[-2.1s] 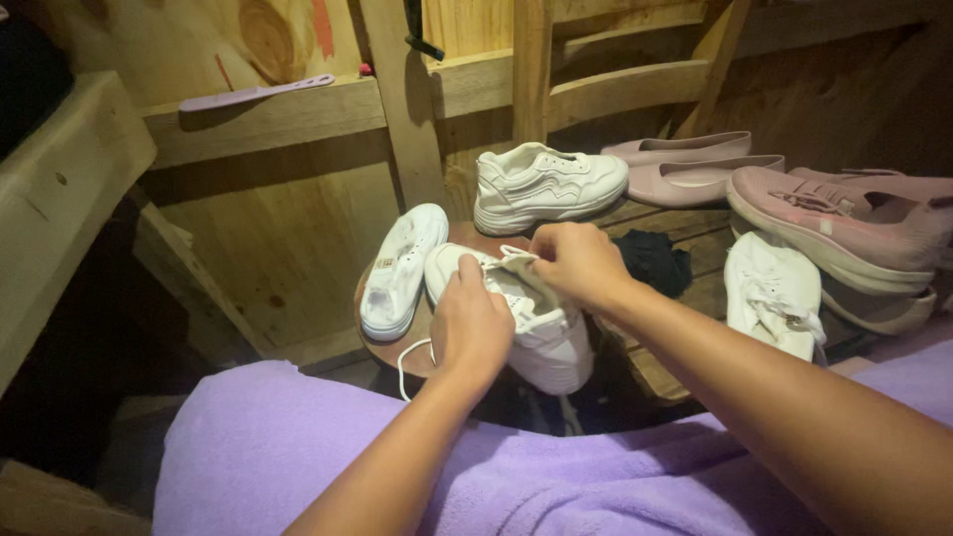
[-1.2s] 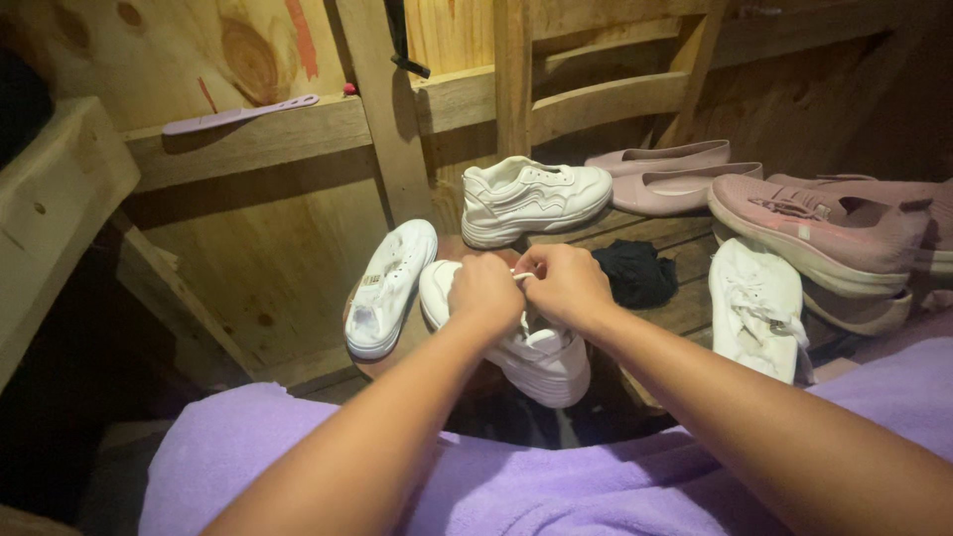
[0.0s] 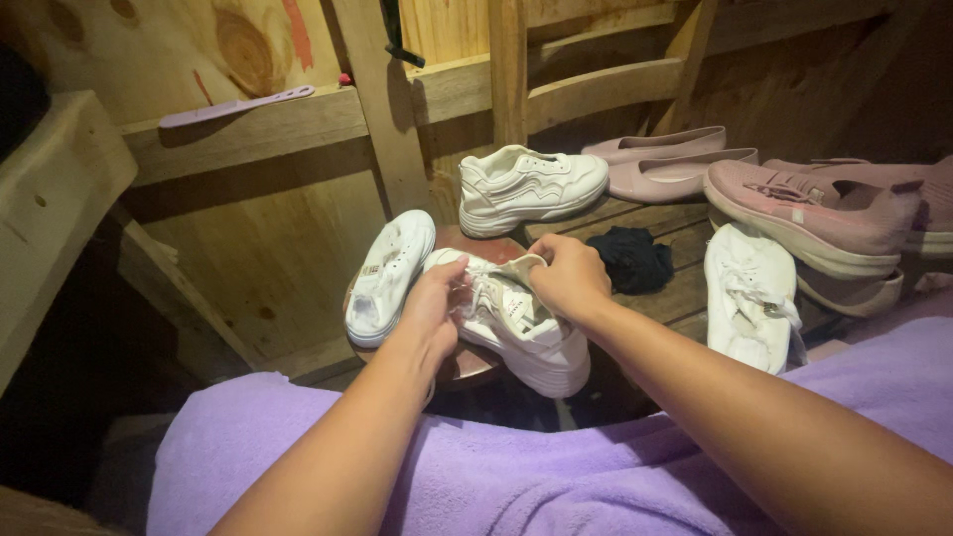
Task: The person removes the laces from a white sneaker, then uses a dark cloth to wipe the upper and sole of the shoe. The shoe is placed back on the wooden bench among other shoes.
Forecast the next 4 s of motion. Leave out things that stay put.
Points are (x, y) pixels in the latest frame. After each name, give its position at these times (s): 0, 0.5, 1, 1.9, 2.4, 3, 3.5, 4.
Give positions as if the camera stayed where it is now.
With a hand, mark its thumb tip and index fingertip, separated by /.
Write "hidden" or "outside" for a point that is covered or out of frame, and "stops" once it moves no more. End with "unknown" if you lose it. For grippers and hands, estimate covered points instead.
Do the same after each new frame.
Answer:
white shoelace: (476, 290) (494, 272) (454, 330) (452, 292) (454, 340) (455, 338) (459, 315) (521, 279)
left hand: (463, 259)/(465, 267) (477, 245)/(478, 249) (492, 275)/(489, 286) (428, 233)/(437, 236) (494, 267)/(488, 264) (495, 257)/(501, 260) (440, 270)/(447, 271) (523, 283)/(511, 284)
right hand: (533, 266)/(531, 258) (551, 273)/(558, 266) (538, 272)/(545, 267) (532, 277)/(534, 269) (531, 276)/(534, 268) stops

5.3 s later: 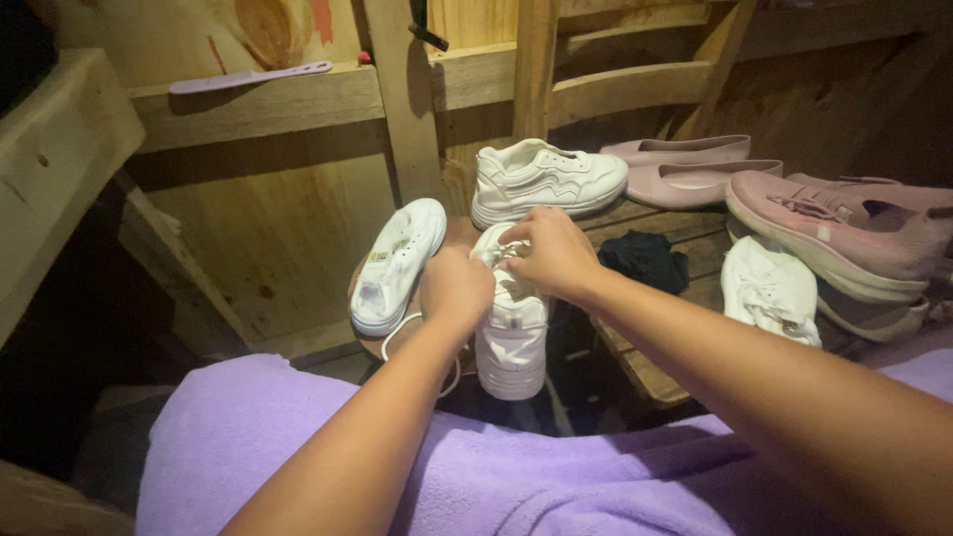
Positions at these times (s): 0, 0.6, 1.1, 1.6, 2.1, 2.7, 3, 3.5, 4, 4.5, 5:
white shoelace: (499, 259) (506, 244) (486, 252) (489, 262) (518, 239) (489, 265) (507, 251) (507, 251) (492, 253) (513, 256) (498, 254)
right hand: (507, 267)/(504, 244) (542, 227)/(539, 228) (501, 243)/(499, 228) (498, 270)/(499, 261) (553, 232)/(550, 214) (506, 274)/(502, 266) (526, 222)/(525, 229) (528, 230)/(521, 225) (498, 244)/(504, 251) (559, 245)/(562, 249) (525, 268)/(526, 229)

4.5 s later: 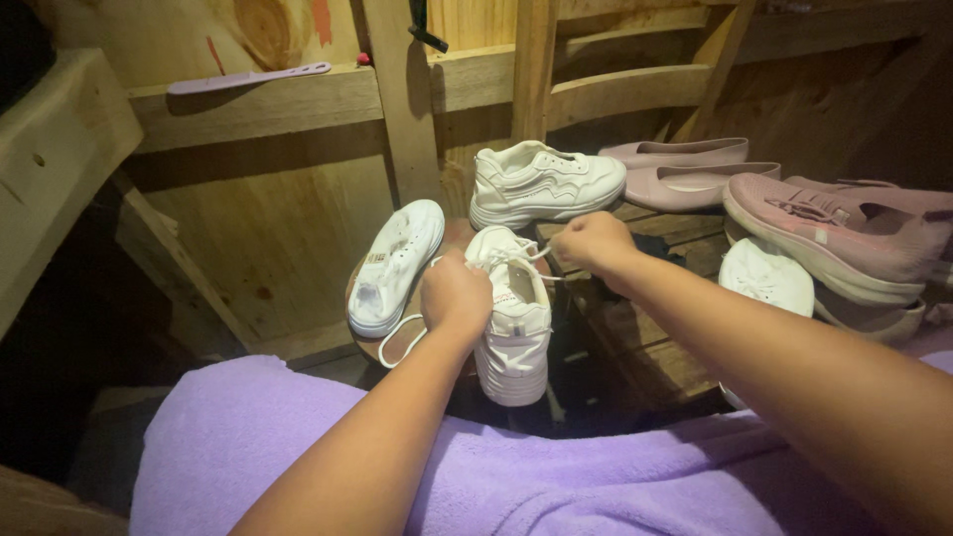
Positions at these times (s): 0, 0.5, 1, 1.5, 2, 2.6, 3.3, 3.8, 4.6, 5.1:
white chunky sneaker: (512, 313) (512, 313) (525, 316) (524, 316) (527, 321) (520, 318) (531, 326) (522, 325) (531, 329) (524, 326)
white shoelace: (512, 258) (497, 256) (526, 255) (518, 253) (517, 271) (453, 259) (527, 258) (466, 280) (530, 264) (465, 285)
left hand: (473, 271)/(465, 267) (467, 274)/(459, 270) (500, 274)/(509, 252) (509, 269)/(508, 264) (526, 264)/(533, 267) (441, 234)/(426, 245) (523, 260)/(506, 253) (478, 206)/(469, 232) (516, 260)/(510, 261) (492, 223)/(485, 239)
right hand: (558, 247)/(561, 251) (524, 270)/(526, 230) (529, 265)/(538, 258) (536, 261)/(548, 254) (535, 262)/(552, 259) (542, 265)/(554, 262) (530, 263)/(537, 256) (534, 264)/(541, 258) stops

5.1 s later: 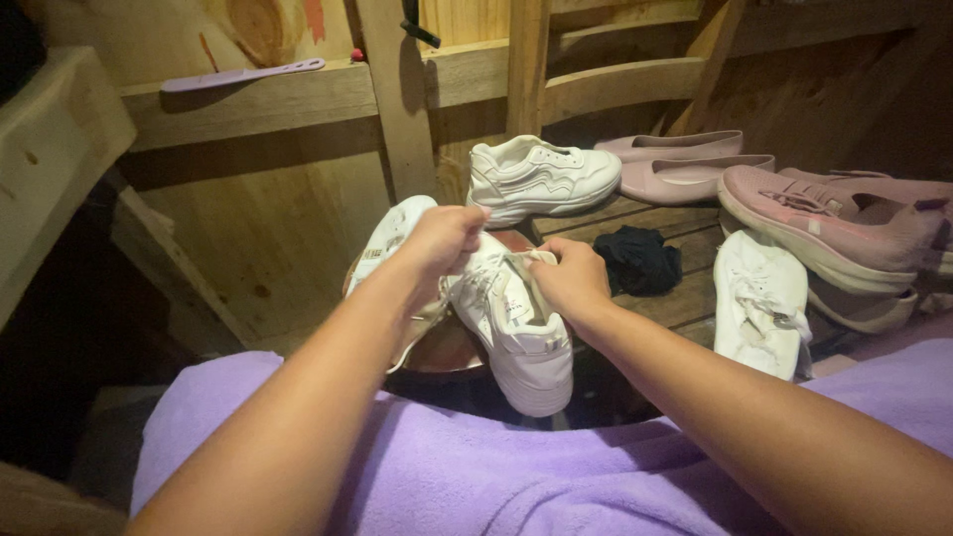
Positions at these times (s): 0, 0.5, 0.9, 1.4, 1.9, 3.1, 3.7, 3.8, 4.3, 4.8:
white shoelace: (457, 280) (416, 274) (407, 288) (405, 297) (493, 264) (425, 269) (445, 262) (442, 262) (446, 259) (471, 264)
left hand: (484, 218)/(476, 234) (511, 273)/(471, 260) (495, 286)/(479, 272) (480, 279)/(465, 271) (468, 279)/(466, 279) (472, 282)/(464, 291) (466, 285)/(463, 290) stops
right hand: (529, 261)/(534, 254) (525, 264)/(525, 250) (521, 271)/(511, 245) (496, 276)/(501, 264) (531, 258)/(531, 262) (494, 299)/(492, 287) (496, 269)/(507, 268) (512, 246)/(516, 256) (508, 244)/(498, 241) (506, 256)/(504, 255)

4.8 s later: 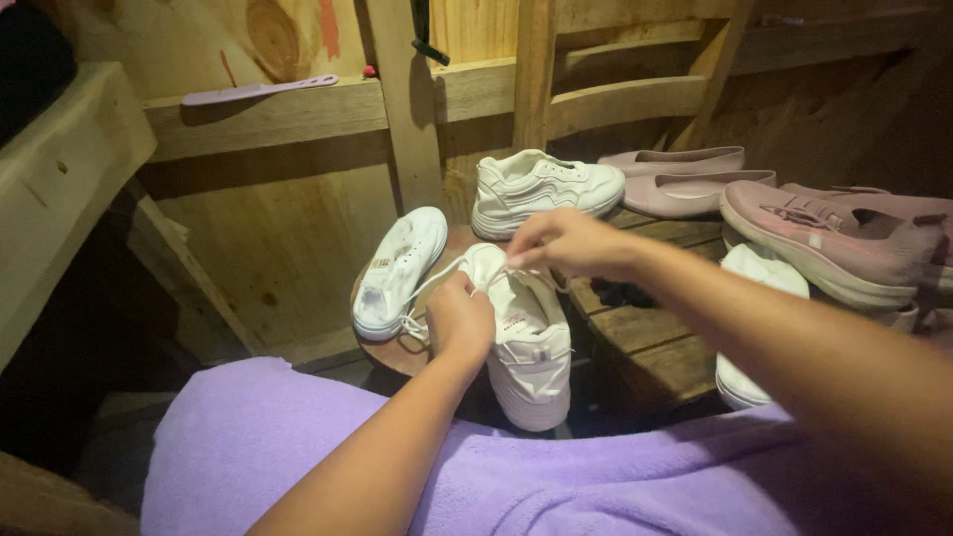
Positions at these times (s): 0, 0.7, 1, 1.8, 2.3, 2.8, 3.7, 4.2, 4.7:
white shoelace: (484, 274) (484, 289) (486, 285) (437, 293) (486, 275) (509, 274) (524, 262) (485, 280) (523, 265)
left hand: (476, 294)/(471, 298) (481, 294)/(475, 299) (480, 294)/(474, 298) (480, 294)/(476, 298) (476, 293)/(470, 300) (497, 271)/(494, 262) (506, 283)/(507, 283) (480, 264)/(484, 254) (511, 261)/(492, 255)
right hand: (519, 266)/(517, 265) (515, 294)/(512, 285) (507, 289)/(508, 282) (517, 297)/(506, 284) (544, 233)/(547, 245) (521, 285)/(534, 284) (547, 278)/(547, 284) (544, 276)/(544, 277) (536, 283)/(536, 269)

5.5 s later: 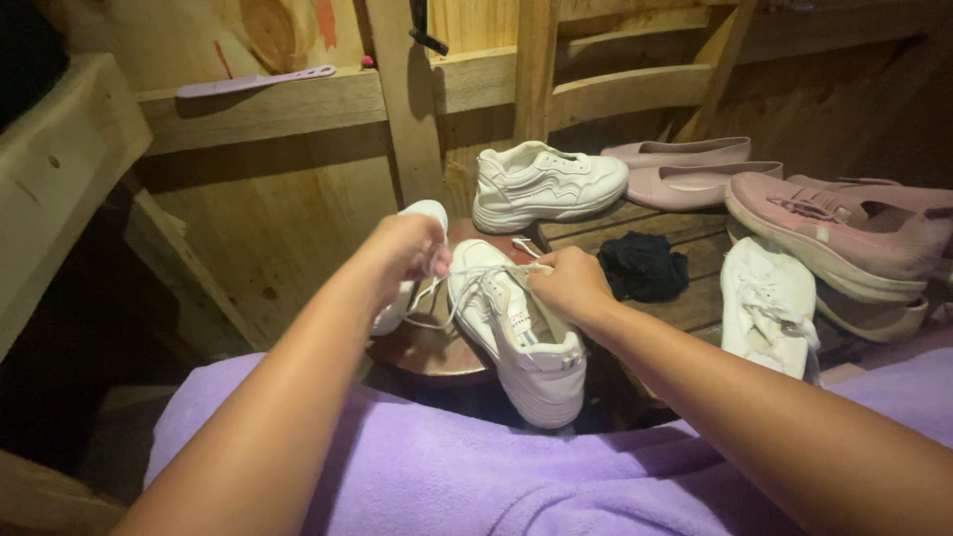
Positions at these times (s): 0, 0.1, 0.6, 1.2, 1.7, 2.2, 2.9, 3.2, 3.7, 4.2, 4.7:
white shoelace: (454, 278) (442, 285) (520, 263) (454, 288) (429, 287) (483, 273) (411, 302) (441, 377) (459, 301) (542, 230) (542, 197)
left hand: (442, 231)/(445, 237) (443, 237)/(441, 227) (509, 258)/(497, 253) (458, 249)/(459, 259) (528, 275)/(523, 264) (490, 207)/(499, 220) (521, 282)/(478, 271) (491, 279)/(478, 275) (498, 224)/(494, 241) (545, 256)/(521, 232) (500, 311)/(469, 261)
right hand: (531, 278)/(531, 268) (533, 277)/(532, 268) (524, 279)/(528, 268) (527, 278)/(533, 269) (524, 275)/(535, 270) (527, 277)/(533, 268) (521, 278)/(522, 267) (525, 281)/(520, 262) (517, 274)/(516, 260) (517, 249)/(511, 241) (606, 121)/(600, 122)

